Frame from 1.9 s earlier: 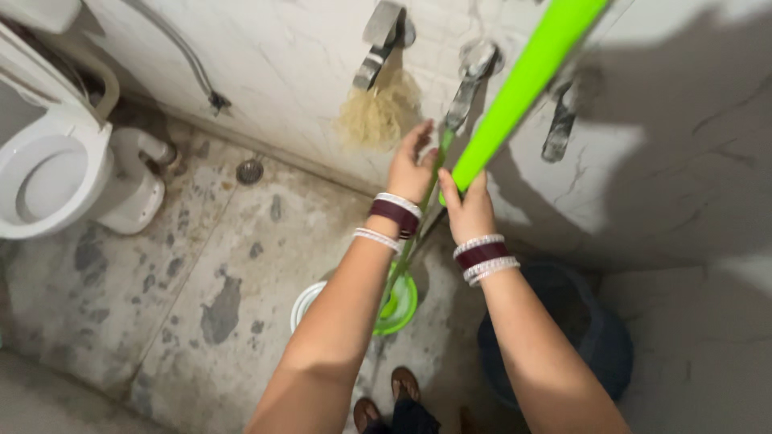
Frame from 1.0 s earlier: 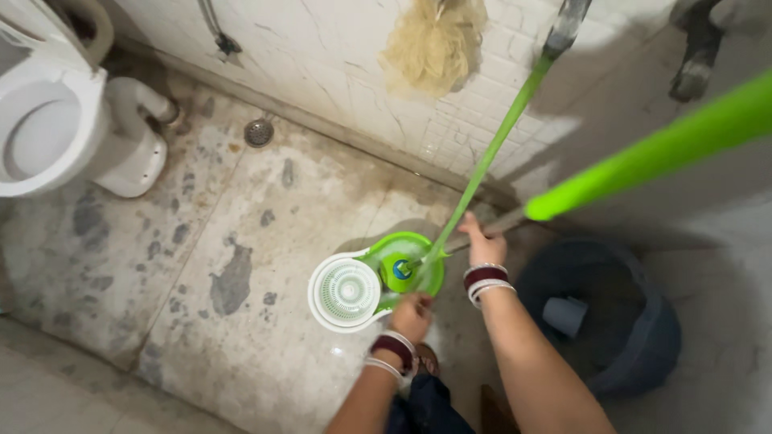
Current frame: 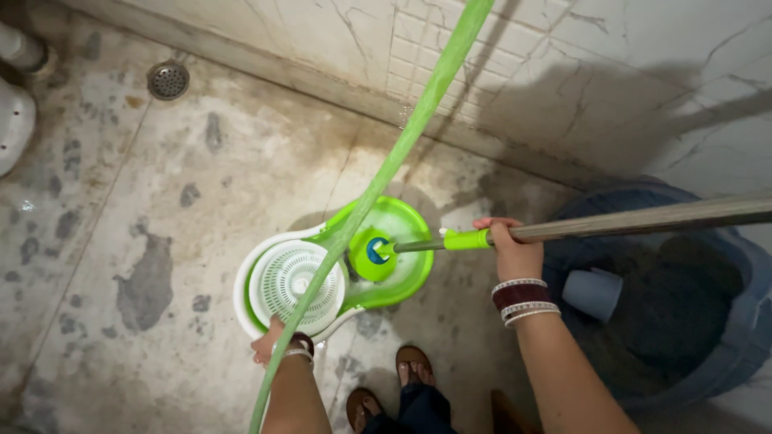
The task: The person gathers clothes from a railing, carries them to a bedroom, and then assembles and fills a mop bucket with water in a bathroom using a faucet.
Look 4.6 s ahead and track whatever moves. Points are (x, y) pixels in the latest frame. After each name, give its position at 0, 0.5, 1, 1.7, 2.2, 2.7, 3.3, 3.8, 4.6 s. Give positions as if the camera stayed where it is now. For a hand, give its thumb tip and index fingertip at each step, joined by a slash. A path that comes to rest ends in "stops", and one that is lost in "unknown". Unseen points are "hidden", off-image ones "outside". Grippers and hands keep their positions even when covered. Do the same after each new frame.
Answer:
green spin mop with steel pole: (591, 225) (624, 278) (570, 261) (541, 166) (696, 173) (566, 328) hidden hidden hidden
green mop bucket with white spinner basket: (338, 270) (312, 293) (254, 311) outside hidden hidden hidden hidden hidden
left hand: (281, 312)/(265, 340) (408, 302)/(388, 286) (418, 306)/(389, 281) (336, 313)/(289, 278) outside outside outside outside unknown
right hand: (495, 225)/(486, 224) (475, 242)/(474, 246) (417, 243)/(403, 246) (413, 246)/(407, 275) (505, 362)/(507, 404) outside outside unknown

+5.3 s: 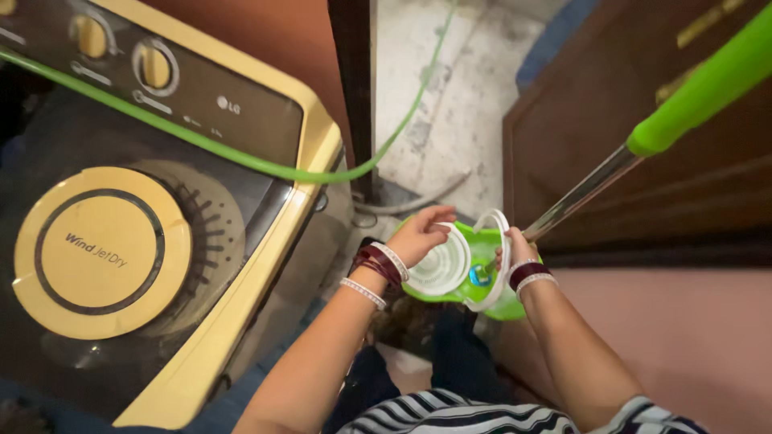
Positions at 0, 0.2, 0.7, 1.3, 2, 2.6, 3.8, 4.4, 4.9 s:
green spin mop with steel pole: (609, 169) (588, 244) (506, 256) (415, 279) (486, 327) outside outside outside outside
green mop bucket with white spinner basket: (468, 270) (450, 282) (427, 312) (426, 325) stops
left hand: (443, 238)/(448, 213) (414, 277)/(420, 257) (415, 318)/(397, 279) (467, 301)/(465, 293) (485, 319)/(488, 306) outside/(561, 376) outside (553, 432)/(547, 417) outside/(559, 415)
right hand: (507, 233)/(502, 240) (490, 261)/(482, 271) (448, 292)/(453, 295) (421, 315)/(437, 305) (481, 370)/(486, 346) outside outside outside outside

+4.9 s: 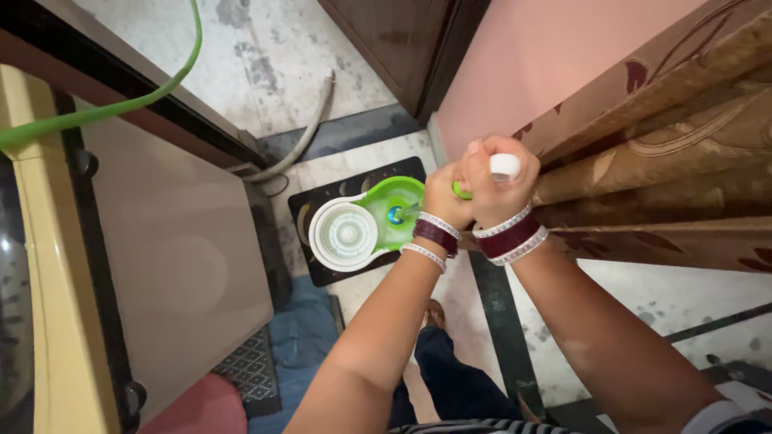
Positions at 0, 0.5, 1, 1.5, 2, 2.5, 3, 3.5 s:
green spin mop with steel pole: (464, 188) (464, 188) (509, 196) (500, 164) (496, 149) (332, 251) (317, 250) (312, 225)
left hand: (486, 184)/(472, 176) (500, 192)/(492, 172) (716, 322)/(708, 162) (453, 243)/(436, 183) (466, 219)/(458, 171) (363, 264)/(346, 224) (337, 267)/(324, 236) (333, 235)/(330, 201)
right hand: (471, 147)/(476, 176) (508, 208)/(529, 170) (434, 224)/(437, 216) (482, 172)/(493, 178) (460, 184)/(497, 151) outside/(280, 325) (203, 406)/(276, 326) (271, 342)/(301, 274)

